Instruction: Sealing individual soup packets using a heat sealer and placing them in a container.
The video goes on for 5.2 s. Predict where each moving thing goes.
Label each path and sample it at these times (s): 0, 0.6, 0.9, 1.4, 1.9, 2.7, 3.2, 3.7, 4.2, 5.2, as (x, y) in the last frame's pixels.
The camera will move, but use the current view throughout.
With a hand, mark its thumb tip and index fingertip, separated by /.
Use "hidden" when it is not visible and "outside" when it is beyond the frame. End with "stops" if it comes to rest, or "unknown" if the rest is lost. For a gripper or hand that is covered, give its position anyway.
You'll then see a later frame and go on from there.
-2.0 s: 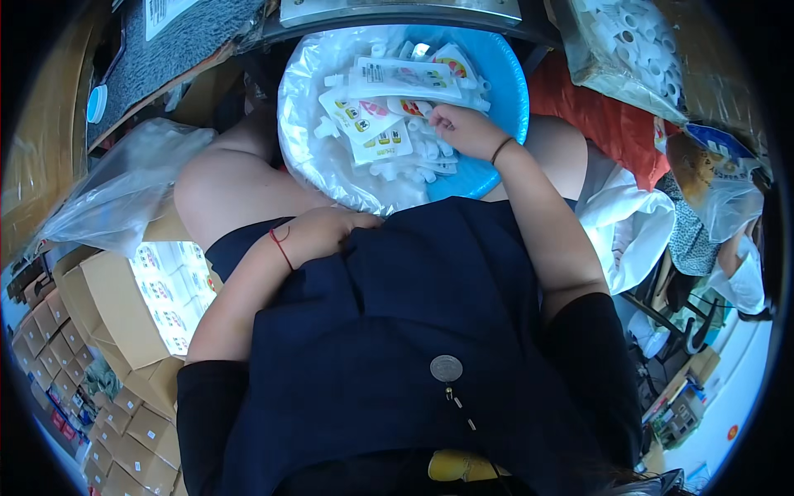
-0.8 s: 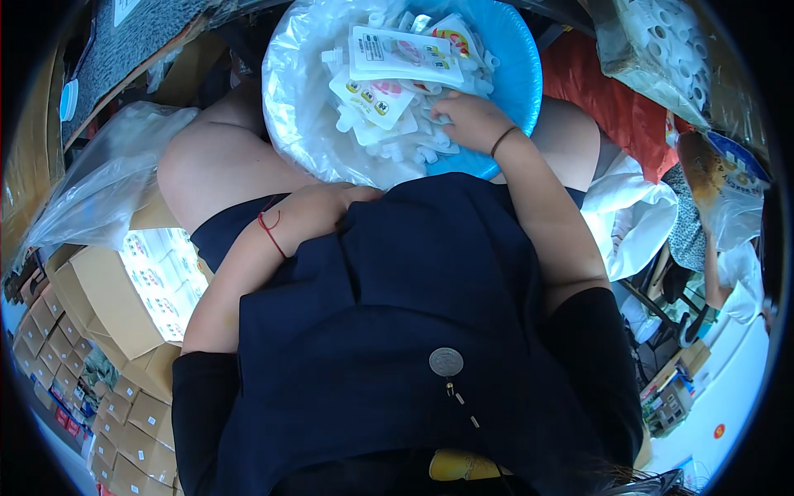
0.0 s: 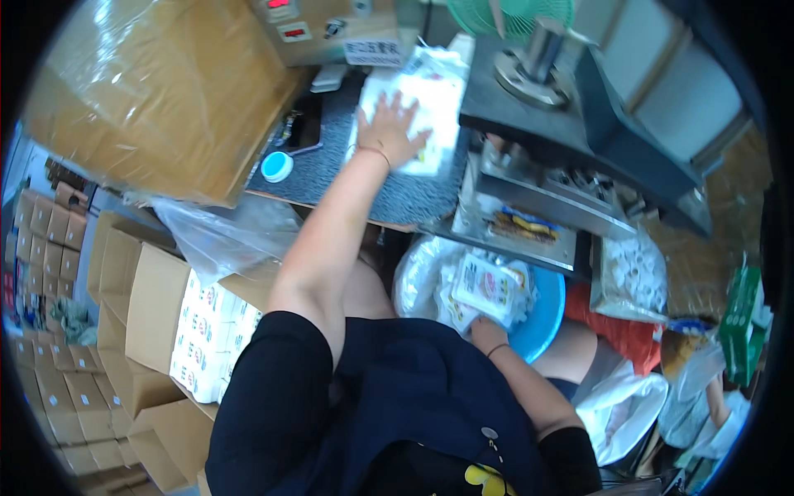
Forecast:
white soup pouch with red logo: (407, 131) (412, 221) (484, 292) (513, 355) (515, 284) (520, 287) hidden hidden hidden hidden
white soup pouch with red logo: hidden (401, 153) (401, 153) (401, 153) (401, 153) (467, 271) (526, 345) (509, 283) (496, 283) (496, 283)
white soup pouch with red logo: hidden hidden hidden hidden hidden (407, 142) (407, 142) (407, 142) (430, 228) (523, 327)
white plastic spout: hidden hidden (507, 324) (552, 312) (531, 223) hidden hidden hidden hidden hidden
white plastic spout: hidden hidden hidden hidden hidden (598, 272) (569, 292) hidden hidden hidden
white plastic spout: hidden hidden hidden hidden hidden hidden hidden hidden (629, 259) (555, 280)
left hand: (428, 135)/(414, 102) (402, 236)/(402, 222) (464, 287)/(462, 287) (505, 336)/(506, 343) (511, 282)/(519, 269) (458, 271)/(450, 273) (518, 343)/(524, 344) (487, 248)/(482, 226) (410, 237)/(414, 226) (509, 330)/(509, 329)
right hand: (470, 332)/(475, 326) (488, 333)/(494, 328) (505, 324)/(512, 319) (560, 311)/(552, 296) (612, 266)/(611, 249) (605, 279)/(605, 264) (586, 292)/(572, 277) (614, 272)/(613, 251) (625, 262)/(635, 247) (569, 285)/(566, 282)

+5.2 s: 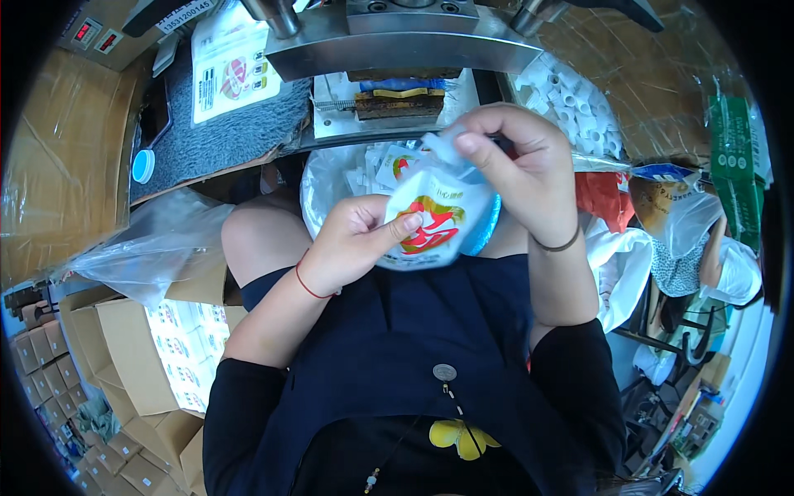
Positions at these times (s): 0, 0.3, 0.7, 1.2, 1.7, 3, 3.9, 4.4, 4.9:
white soup pouch with red logo: (432, 217) (447, 231) (425, 219) (443, 244) (437, 251) (408, 168) hidden hidden hidden
white soup pouch with red logo: (236, 77) (236, 77) (236, 77) (236, 77) (236, 77) (286, 158) (412, 170) (414, 172) hidden
white soup pouch with red logo: hidden hidden hidden hidden hidden (230, 72) (230, 72) (276, 146) (419, 223)
white plastic spout: (447, 144) (476, 147) (483, 168) (490, 196) (471, 194) hidden hidden hidden hidden
white plastic spout: hidden hidden hidden hidden hidden hidden hidden (581, 118) (452, 155)
left hand: (421, 224)/(425, 222) (437, 240)/(450, 235) (416, 243)/(419, 230) (430, 256)/(431, 242) (423, 260)/(438, 251) (288, 175)/(298, 161) (404, 176)/(419, 160) (277, 163)/(274, 130) (410, 224)/(419, 229)
right hand: (468, 144)/(466, 142) (515, 126)/(510, 104) (483, 154)/(468, 119) (488, 211)/(486, 188) (463, 213)/(443, 182) (543, 126)/(534, 115) (542, 114)/(531, 92) (564, 118)/(567, 106) (451, 151)/(444, 137)

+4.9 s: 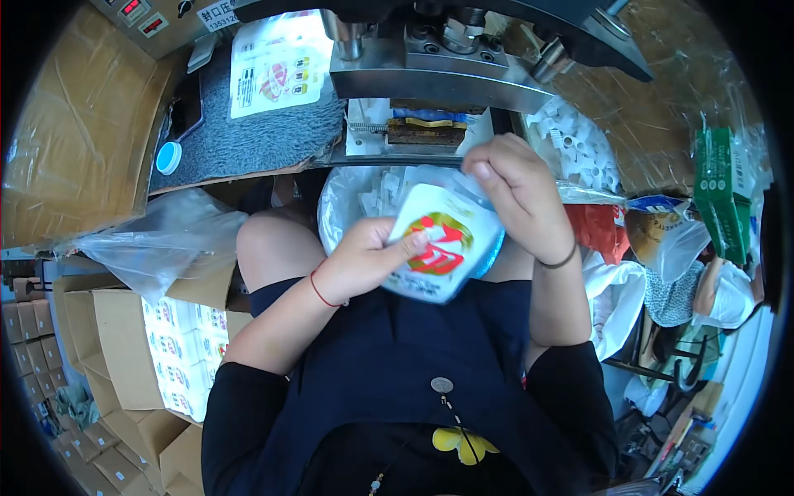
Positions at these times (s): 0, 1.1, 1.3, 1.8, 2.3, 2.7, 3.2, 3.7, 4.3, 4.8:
stack of printed soup pouches: (280, 69) (280, 69) (280, 69) (280, 69) (280, 69) (275, 83) (279, 108) (265, 101) stops
white soup pouch with red logo: (438, 241) (430, 192) (430, 192) hidden hidden hidden hidden hidden hidden hidden
white soup pouch with red logo: (278, 78) (318, 157) (408, 206) (442, 235) (435, 191) (435, 191) (435, 191) (435, 191) hidden hidden
white soup pouch with red logo: hidden hidden hidden hidden hidden hidden (277, 121) (382, 192) (454, 227) (463, 245)
white plastic spout: hidden (515, 181) (474, 171) (457, 162) (463, 167) (467, 170) (473, 174) (473, 174) hidden hidden
white plastic spout: hidden hidden hidden hidden hidden hidden hidden (550, 139) (487, 171) (494, 189)
left hand: (429, 241)/(434, 248) (311, 175)/(320, 164) (383, 216)/(380, 209) (439, 245)/(450, 232) (347, 124)/(339, 113) (312, 66)/(293, 58) (283, 172)/(275, 128) (363, 189)/(372, 176) (439, 234)/(439, 235) (456, 248)/(464, 246)
right hand: (473, 177)/(467, 166) (524, 175)/(519, 167) (470, 176)/(469, 167) (564, 252)/(547, 233) (621, 473)/(610, 473) (660, 450)/(617, 464) (612, 269)/(590, 251) (546, 145)/(546, 126) (475, 173)/(479, 169) (487, 194)/(496, 183)

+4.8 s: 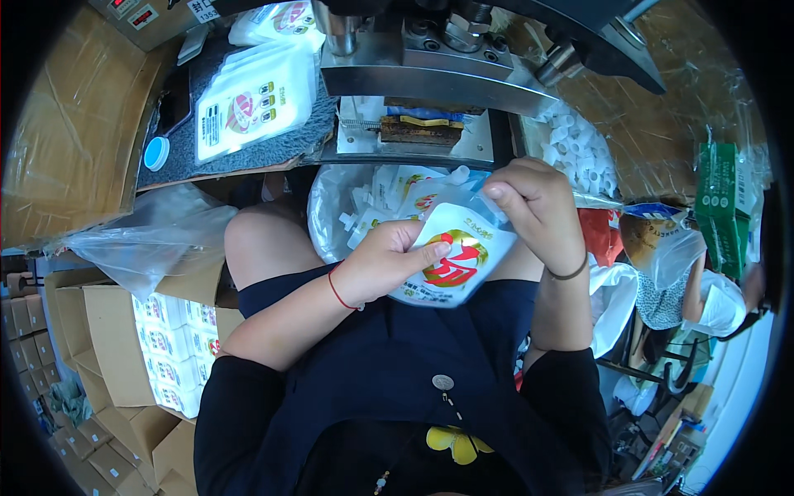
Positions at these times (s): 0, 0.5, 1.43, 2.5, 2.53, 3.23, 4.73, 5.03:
white soup pouch with red logo: (455, 252) (421, 205) (451, 189) hidden hidden hidden hidden hidden
white soup pouch with red logo: (247, 113) (247, 113) (386, 207) (427, 197) (427, 197) hidden hidden hidden
white soup pouch with red logo: hidden hidden (247, 111) (251, 109) (251, 121) (432, 244) (454, 230) hidden
white soup pouch with red logo: hidden hidden hidden hidden hidden (243, 114) (417, 222) (452, 256)
white plastic spout: (489, 196) (432, 121) (430, 123) hidden hidden hidden hidden hidden
white plastic spout: hidden hidden hidden hidden hidden hidden (486, 171) (486, 198)
left hand: (447, 251)/(456, 248) (421, 207)/(435, 189) (378, 216)/(378, 207) (295, 143)/(272, 107) (287, 151)/(269, 112) (408, 233)/(418, 242) (400, 232)/(391, 226) (440, 249)/(450, 253)
right hand: (480, 198)/(490, 187) (550, 156)/(549, 140) (484, 178)/(479, 156) (571, 152)/(576, 144) (580, 154)/(586, 147) (475, 182)/(472, 176) (488, 161)/(485, 150) (488, 179)/(486, 188)

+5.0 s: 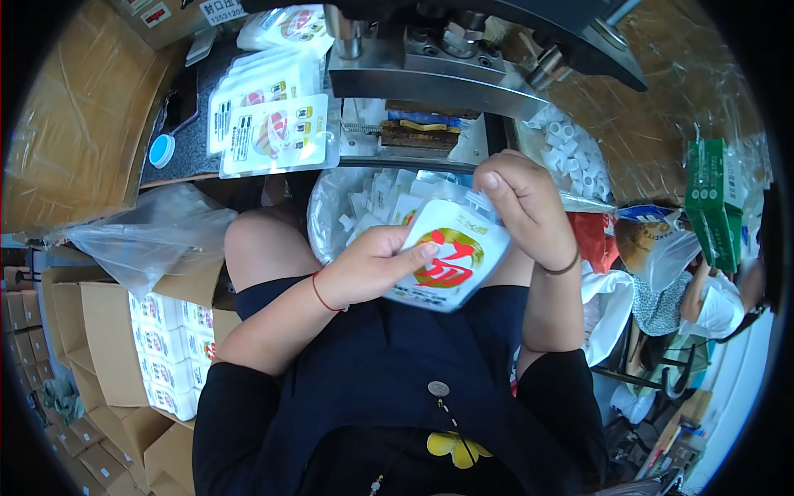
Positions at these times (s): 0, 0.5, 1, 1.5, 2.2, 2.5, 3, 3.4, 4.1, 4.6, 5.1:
white soup pouch with red logo: (447, 252) (417, 191) (420, 190) hidden hidden hidden hidden hidden hidden hidden hidden
white soup pouch with red logo: (278, 135) (278, 135) (275, 165) (438, 253) (413, 195) (413, 195) (413, 195) (413, 195) hidden hidden hidden
white soup pouch with red logo: hidden hidden (253, 112) (253, 112) (253, 112) (278, 163) (338, 200) (428, 239) (408, 193) stops
white soup pouch with red logo: hidden hidden hidden hidden hidden (253, 109) (253, 109) (253, 109) (253, 109) (327, 175) (443, 264)
white plastic spout: hidden hidden (574, 157) (467, 184) hidden hidden hidden hidden hidden hidden hidden
white plastic spout: hidden hidden hidden hidden hidden hidden (558, 154) (458, 177) hidden hidden hidden
white plastic spout: hidden hidden hidden hidden hidden hidden hidden hidden hidden (487, 168) (466, 203)
left hand: (436, 247)/(445, 253) (414, 190)/(426, 180) (290, 184)/(294, 161) (429, 238)/(436, 245) (355, 137)/(345, 125) (282, 187)/(294, 157) (324, 202)/(327, 199) (414, 242)/(413, 240) (380, 161)/(378, 140) (308, 188)/(314, 179) (429, 254)/(439, 258)
right hand: (481, 177)/(479, 187) (539, 157)/(541, 143) (567, 150)/(572, 142) (480, 177)/(475, 171) (544, 158)/(537, 141) (555, 164)/(546, 148) (558, 157)/(558, 139) (456, 179)/(462, 170) (540, 153)/(540, 138) (496, 169)/(493, 158) (473, 201)/(463, 194)

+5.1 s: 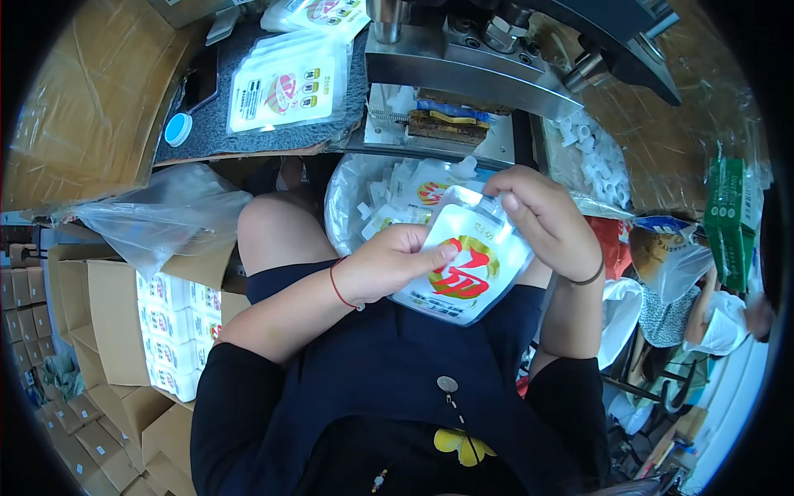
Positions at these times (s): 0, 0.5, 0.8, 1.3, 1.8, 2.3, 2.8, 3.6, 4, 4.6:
white soup pouch with red logo: (465, 262) (445, 190) (445, 190) hidden hidden hidden hidden hidden hidden hidden
white soup pouch with red logo: (284, 93) (284, 93) (307, 140) (449, 226) (456, 212) (452, 195) hidden hidden hidden hidden
white soup pouch with red logo: hidden hidden (283, 89) (283, 89) (283, 89) (292, 110) (443, 219) (452, 192) stops
white soup pouch with red logo: hidden hidden hidden hidden hidden hidden (286, 86) (276, 83) (317, 134) (474, 253)
white plastic spout: hidden hidden (582, 154) (488, 165) (475, 137) hidden hidden hidden hidden hidden
white plastic spout: hidden hidden hidden hidden hidden (579, 151) (481, 155) hidden hidden hidden
white plastic spout: hidden hidden hidden hidden hidden hidden hidden hidden (579, 144) (515, 199)
left hand: (452, 250)/(461, 255) (403, 154)/(394, 134) (312, 164)/(327, 133) (436, 234)/(426, 229) (452, 222)/(465, 209) (331, 150)/(324, 107) (433, 224)/(429, 222) (339, 93)/(313, 77) (300, 152)/(309, 140) (460, 242)/(465, 246)
right hand: (501, 201)/(491, 193) (564, 167)/(568, 153) (580, 164)/(584, 144) (501, 167)/(485, 162) (576, 161)/(577, 138) (581, 161)/(582, 144) (491, 165)/(486, 150) (577, 175)/(574, 160) (587, 157)/(585, 134) (521, 188)/(517, 188)

